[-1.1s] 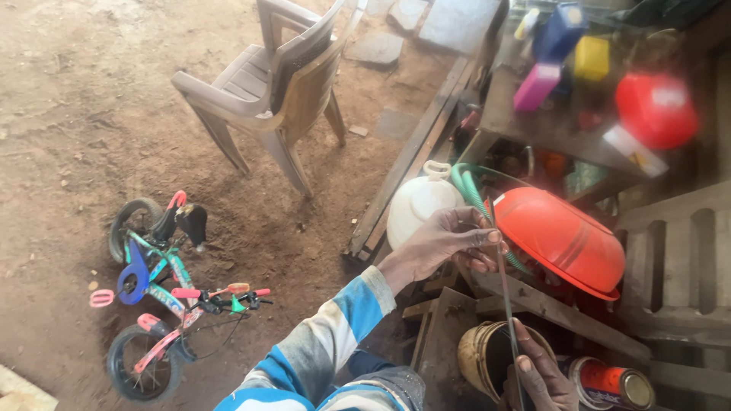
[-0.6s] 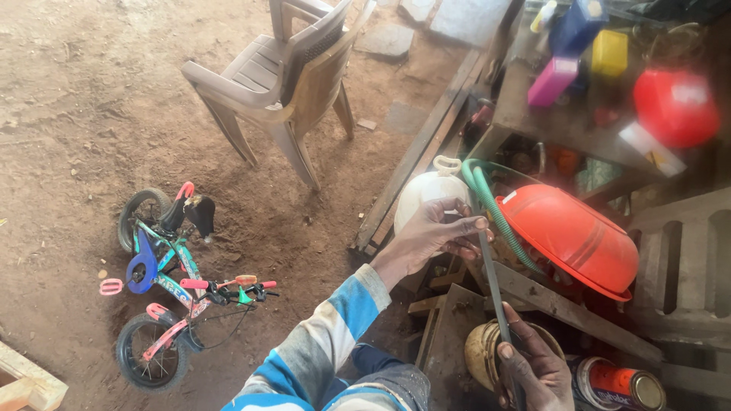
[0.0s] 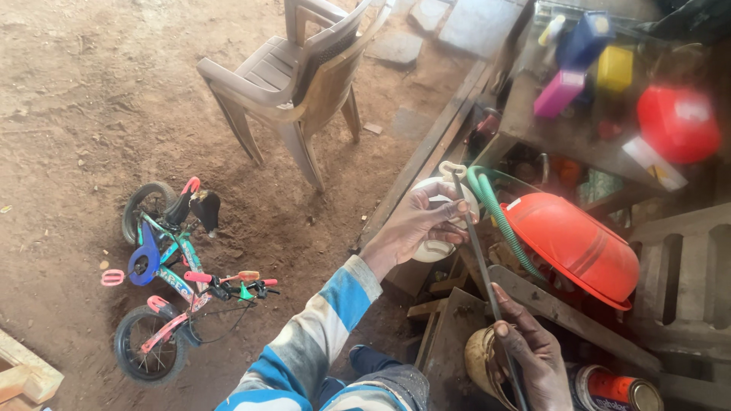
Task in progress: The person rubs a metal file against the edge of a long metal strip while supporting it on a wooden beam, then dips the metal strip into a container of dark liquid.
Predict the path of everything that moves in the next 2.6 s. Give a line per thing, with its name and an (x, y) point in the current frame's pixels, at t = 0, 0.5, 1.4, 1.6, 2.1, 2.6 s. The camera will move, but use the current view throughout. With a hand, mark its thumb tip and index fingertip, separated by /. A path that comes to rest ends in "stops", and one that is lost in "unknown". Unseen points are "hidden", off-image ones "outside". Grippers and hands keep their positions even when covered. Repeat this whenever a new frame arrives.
left hand: (461, 204)/(459, 203) (457, 205)/(464, 191) (454, 191)/(459, 191) (451, 190)/(459, 191) (443, 184)/(459, 186) (443, 193)/(458, 186)
right hand: (498, 328)/(493, 292) (481, 333)/(482, 298) (497, 330)/(490, 295) (493, 328)/(488, 295) (483, 328)/(487, 292) (494, 323)/(489, 288)

